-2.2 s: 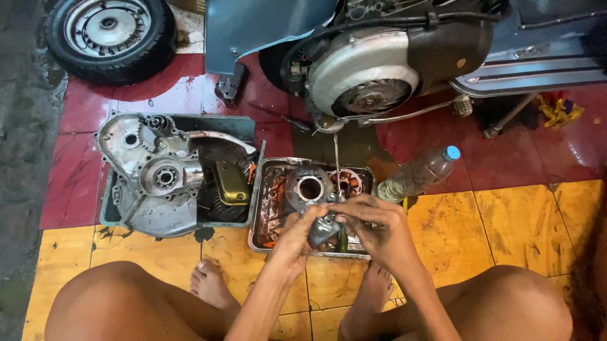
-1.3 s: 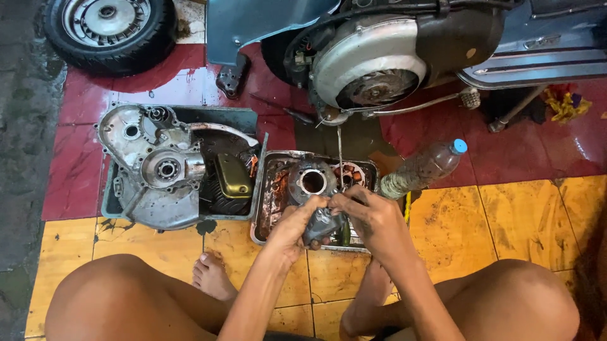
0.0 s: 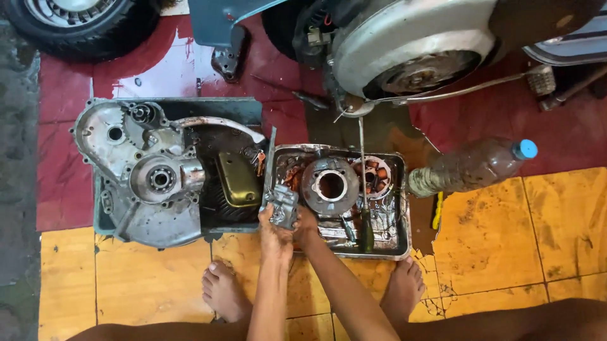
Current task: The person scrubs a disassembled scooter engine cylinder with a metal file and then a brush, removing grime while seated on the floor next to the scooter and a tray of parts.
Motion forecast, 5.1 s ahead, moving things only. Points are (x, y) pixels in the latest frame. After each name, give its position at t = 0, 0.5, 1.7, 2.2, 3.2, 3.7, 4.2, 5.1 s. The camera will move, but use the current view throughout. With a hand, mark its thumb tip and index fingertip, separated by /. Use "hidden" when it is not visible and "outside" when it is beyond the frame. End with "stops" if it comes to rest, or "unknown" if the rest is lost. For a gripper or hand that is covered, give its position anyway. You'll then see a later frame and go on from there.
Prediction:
small grey metal carburetor: (283, 207) (279, 210) (309, 189) (327, 211) (332, 217) (336, 225) (343, 233) (347, 237)
long thin metal file-like tool: hidden hidden (421, 185) (390, 222) (518, 206) (521, 241) (518, 252) (498, 274)
left hand: (273, 206)/(274, 205) (267, 207)/(279, 204) (291, 168)/(310, 169) (304, 196)/(323, 194) (325, 205)/(333, 207) (339, 213)/(334, 204) (350, 229)/(330, 205) (352, 231)/(334, 209)
right hand: (288, 218)/(292, 219) (295, 230)/(296, 228) (433, 124)/(429, 101) (419, 196)/(415, 126) (430, 202)/(439, 197) (469, 244)/(441, 239) (440, 269)/(452, 255) (463, 300)/(431, 247)

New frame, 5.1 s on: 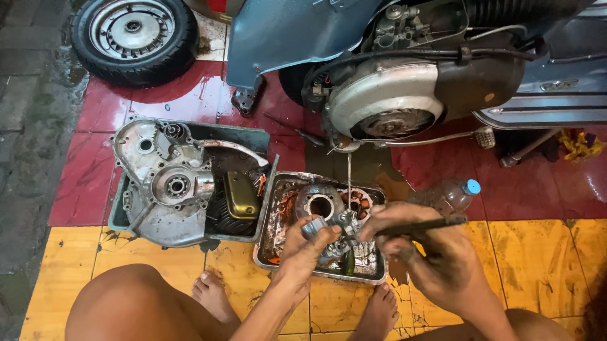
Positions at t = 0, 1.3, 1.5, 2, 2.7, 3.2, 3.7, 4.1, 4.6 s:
long thin metal file-like tool: (410, 228) (413, 236) (410, 231) (397, 231) (396, 227) (396, 230) (398, 237) (394, 233) (396, 231)
left hand: (333, 230)/(321, 218) (350, 237)/(328, 227) (344, 236)/(335, 231) (343, 231)/(335, 229) (344, 233)/(326, 223) (342, 233)/(325, 223) (347, 234)/(330, 226) (344, 234)/(327, 225) (343, 233)/(332, 224)
right hand: (390, 243)/(376, 215) (409, 241)/(398, 241) (398, 234)/(401, 240) (399, 236)/(390, 238) (388, 236)/(372, 221) (384, 238)/(385, 237) (396, 241)/(379, 247) (382, 235)/(384, 243) (398, 237)/(372, 219)

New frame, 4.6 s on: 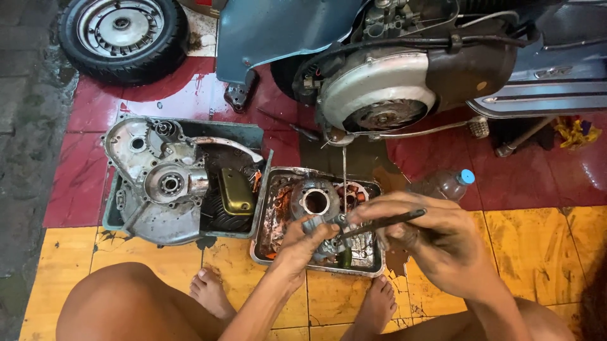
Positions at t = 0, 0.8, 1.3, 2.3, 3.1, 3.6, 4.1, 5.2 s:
long thin metal file-like tool: (382, 224) (359, 215) (374, 221) (407, 223) (381, 218) (383, 219) (386, 225) (386, 234)
left hand: (335, 227)/(326, 219) (323, 219)/(322, 217) (326, 220)/(324, 222) (323, 216)/(310, 214) (334, 223)/(315, 217) (330, 222)/(322, 218) (331, 223)/(319, 219) (335, 226)/(318, 220)
right hand: (384, 230)/(359, 212) (363, 221)/(357, 220) (375, 219)/(364, 227) (414, 226)/(400, 222) (387, 219)/(378, 226) (387, 224)/(376, 230) (384, 230)/(372, 233) (386, 240)/(357, 214)

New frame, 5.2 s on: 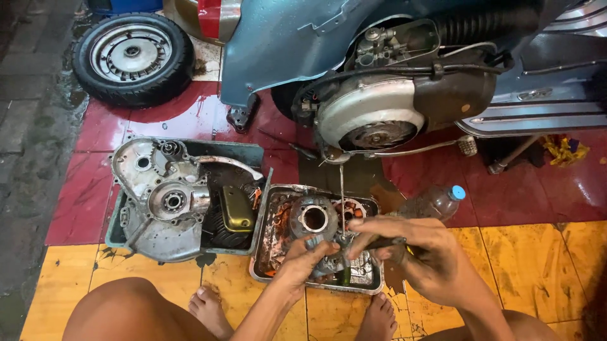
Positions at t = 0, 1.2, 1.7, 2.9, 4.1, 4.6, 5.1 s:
long thin metal file-like tool: (377, 244) (380, 264) (365, 256) (362, 243) (369, 243) (379, 261) (371, 241)
left hand: (333, 241)/(317, 236) (331, 245)/(321, 240) (332, 245)/(333, 248) (325, 239)/(322, 241) (327, 242)/(324, 242) (330, 244)/(329, 247) (327, 244)/(322, 243)
right hand: (377, 250)/(351, 226) (389, 270)/(361, 262) (366, 254)/(354, 259) (367, 241)/(366, 249) (376, 245)/(361, 254) (396, 264)/(373, 272) (370, 246)/(362, 242)

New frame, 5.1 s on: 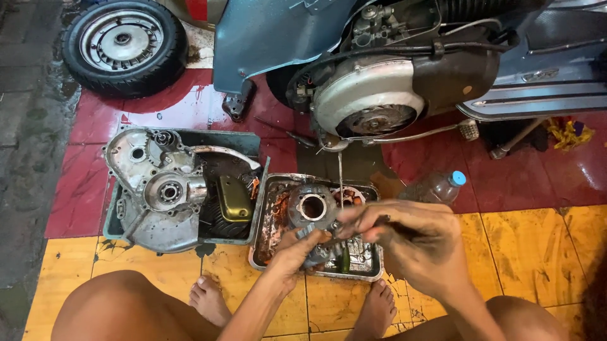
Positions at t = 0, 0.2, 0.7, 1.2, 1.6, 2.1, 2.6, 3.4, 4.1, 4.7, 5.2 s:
long thin metal file-like tool: (365, 228) (373, 246) (372, 239) (376, 250) (366, 263) (361, 235) (366, 235) (360, 233) stops
left hand: (324, 232)/(319, 231) (327, 233)/(322, 234) (327, 235)/(317, 231) (327, 233)/(329, 239) (334, 241)/(318, 235) (327, 232)/(310, 232) (326, 233)/(322, 232) (325, 232)/(312, 228) (326, 231)/(312, 229) (327, 231)/(314, 231) (329, 235)/(316, 232)
right hand: (363, 233)/(356, 230) (389, 248)/(349, 239) (370, 242)/(365, 241) (387, 249)/(348, 248) (397, 260)/(375, 283) (373, 230)/(363, 229) (391, 231)/(372, 237) (396, 221)/(386, 223) (393, 223)/(384, 223) (394, 223)/(384, 223) (398, 222)/(388, 223)

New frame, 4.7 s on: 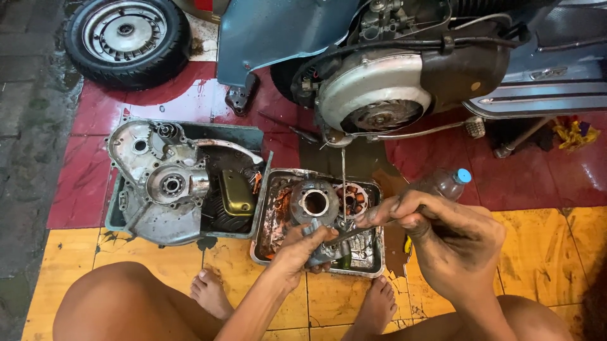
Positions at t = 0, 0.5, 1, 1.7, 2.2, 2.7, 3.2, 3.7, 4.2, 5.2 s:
long thin metal file-like tool: (365, 229) (365, 230) (376, 234) (369, 233) (381, 265) (366, 228) (389, 230) (386, 214) (386, 215) (373, 224)
left hand: (330, 226)/(317, 226) (332, 230)/(318, 227) (336, 237)/(323, 231) (333, 232)/(332, 236) (338, 238)/(338, 244) (329, 231)/(331, 238) (326, 226)/(326, 232) (330, 231)/(325, 231) (324, 227)/(326, 233) (329, 232)/(328, 238)
right hand: (403, 218)/(392, 218) (407, 217)/(396, 218) (402, 234)/(380, 231) (385, 231)/(380, 230) (397, 266)/(352, 255) (382, 223)/(376, 216) (419, 223)/(405, 235) (398, 200)/(386, 215) (400, 201)/(388, 213) (387, 224)/(381, 173)

